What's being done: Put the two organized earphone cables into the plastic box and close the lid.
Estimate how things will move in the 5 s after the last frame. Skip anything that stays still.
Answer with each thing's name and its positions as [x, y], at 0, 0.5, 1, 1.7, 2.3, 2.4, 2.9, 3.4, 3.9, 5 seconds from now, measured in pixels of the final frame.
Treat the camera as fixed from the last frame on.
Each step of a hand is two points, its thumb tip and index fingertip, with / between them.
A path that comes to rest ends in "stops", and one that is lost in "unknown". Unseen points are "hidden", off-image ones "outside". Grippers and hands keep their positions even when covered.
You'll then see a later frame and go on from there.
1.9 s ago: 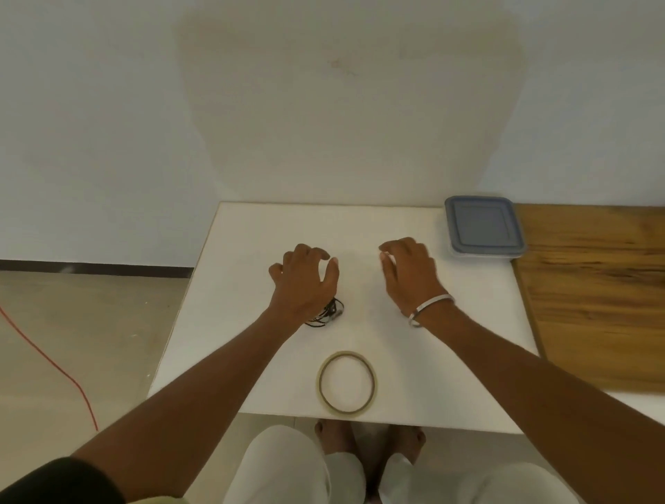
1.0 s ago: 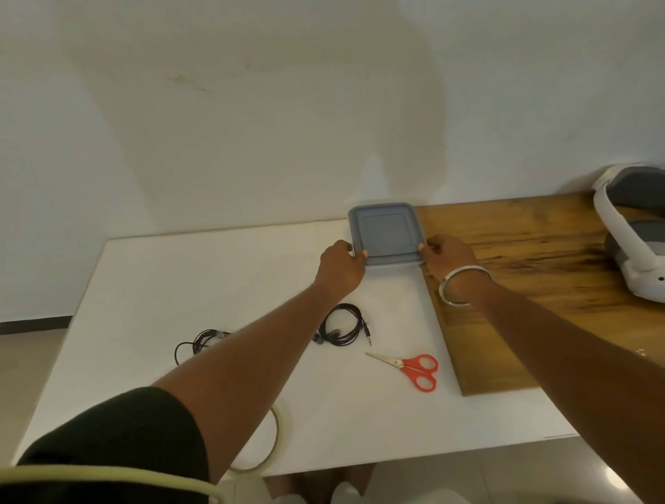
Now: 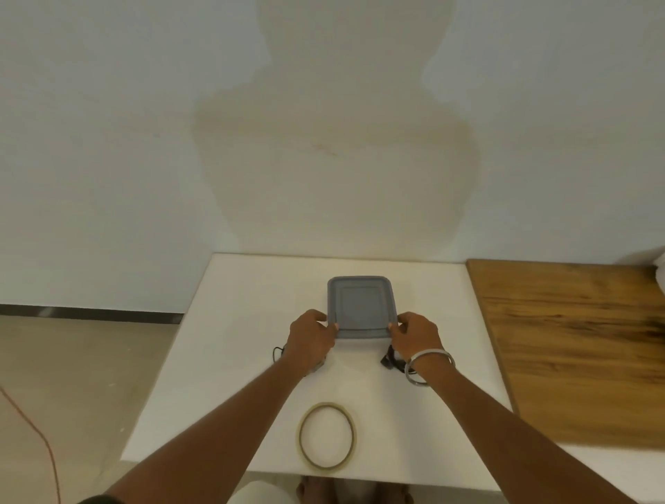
gray-blue square lid: [362, 304] [358, 314] [357, 310] [359, 309] [353, 303] [348, 291] [444, 269] [454, 313] [445, 314] [446, 314]
loosely coiled black earphones: [283, 355] [283, 355] [283, 355] [283, 355] [283, 355] [283, 355] [283, 355] [283, 355] [308, 361] [299, 361]
tightly coiled black earphones: [395, 360] [395, 360] [395, 360] [395, 360] [395, 360] [395, 360] [395, 360] [395, 360] [395, 360] [412, 354]
left hand: [335, 322]/[325, 320] [322, 331]/[318, 327] [316, 348]/[317, 335] [316, 337]/[317, 343] [320, 346]/[320, 349] [316, 346]/[318, 348] [258, 318]/[263, 311] [297, 342]/[280, 341] [304, 355]/[294, 347] [291, 347]/[291, 353]
right hand: [393, 321]/[397, 321] [387, 330]/[398, 325] [330, 355]/[330, 338] [331, 346]/[339, 338] [332, 338]/[340, 333] [342, 324]/[349, 319] [496, 274]/[495, 276] [487, 337]/[477, 349] [464, 332]/[469, 327] [419, 336]/[414, 335]

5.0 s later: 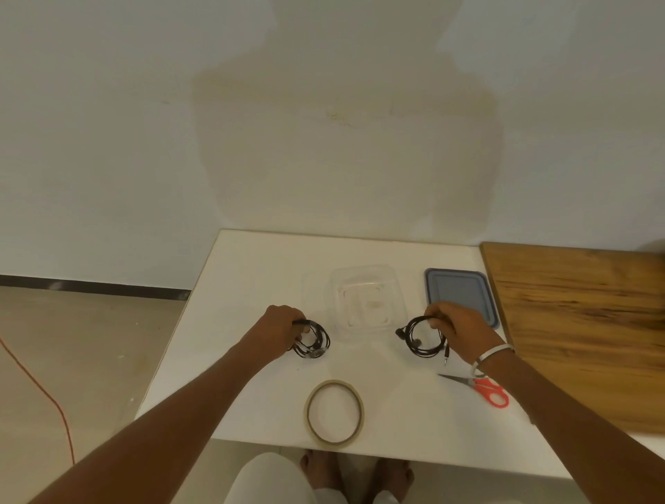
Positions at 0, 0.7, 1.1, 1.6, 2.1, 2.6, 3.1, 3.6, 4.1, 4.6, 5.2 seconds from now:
gray-blue square lid: [460, 295] [460, 295] [460, 295] [460, 295] [461, 296] [464, 288] [435, 258] [371, 253] [373, 291] [364, 296] [362, 294]
loosely coiled black earphones: [310, 339] [295, 303] [358, 270] [374, 296] [371, 305] [371, 305] [371, 305] [371, 305] hidden hidden hidden
tightly coiled black earphones: [424, 336] [355, 302] [363, 313] [363, 313] [363, 313] [363, 313] [363, 313] [363, 313] hidden hidden hidden
left hand: [302, 325]/[301, 330] [290, 287]/[294, 295] [352, 252]/[354, 260] [360, 288]/[359, 298] [370, 277]/[361, 279] [326, 274]/[332, 270] [363, 267]/[368, 276] [347, 261]/[347, 270] [308, 293]/[308, 308] [317, 301]/[324, 307] [333, 304]/[327, 304]
right hand: [432, 319]/[426, 317] [372, 290]/[372, 290] [395, 276]/[392, 271] [484, 294]/[474, 289] [456, 325]/[458, 313] [451, 314]/[452, 316] [434, 270]/[433, 269] [408, 275]/[404, 269] [406, 282]/[407, 284] [399, 291]/[404, 294] [394, 288]/[399, 298]

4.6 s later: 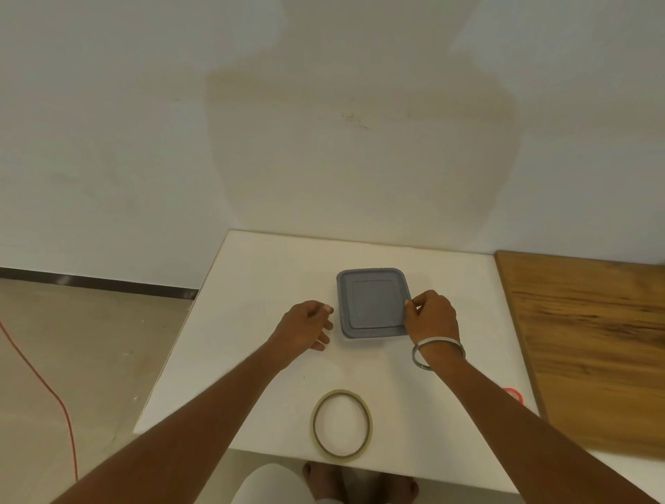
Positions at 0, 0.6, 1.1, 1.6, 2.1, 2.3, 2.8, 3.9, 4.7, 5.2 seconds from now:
gray-blue square lid: [374, 302] [371, 301] [371, 308] [377, 305] [436, 287] [451, 279] [474, 275] stops
clear plastic box: [372, 319] [372, 319] [370, 321] [375, 318] [433, 301] [448, 295] [469, 290] [475, 293] stops
roll of tape: [341, 424] [341, 424] [341, 424] [341, 424] [341, 424] [341, 424] [341, 424] [345, 419] [433, 366] [454, 361]
red-handled scissors: [510, 395] [510, 395] [510, 395] [510, 395] [510, 395] [510, 395] [510, 395] [526, 416] [541, 378] [551, 369]
left hand: [325, 307]/[332, 313] [341, 311]/[335, 309] [339, 304]/[331, 314] [343, 298]/[336, 311] [405, 303]/[395, 292] [422, 295]/[409, 285] [443, 292]/[429, 284] [366, 454]/[365, 389] [449, 393]/[449, 334] [471, 389]/[465, 332]
right hand: [411, 299]/[415, 302] [405, 295]/[409, 306] [401, 302]/[408, 320] [408, 299]/[414, 319] [476, 289]/[474, 299] [494, 288]/[489, 295] [514, 284]/[509, 294] [496, 450]/[478, 405] [487, 407]/[499, 378] [491, 392]/[502, 368]

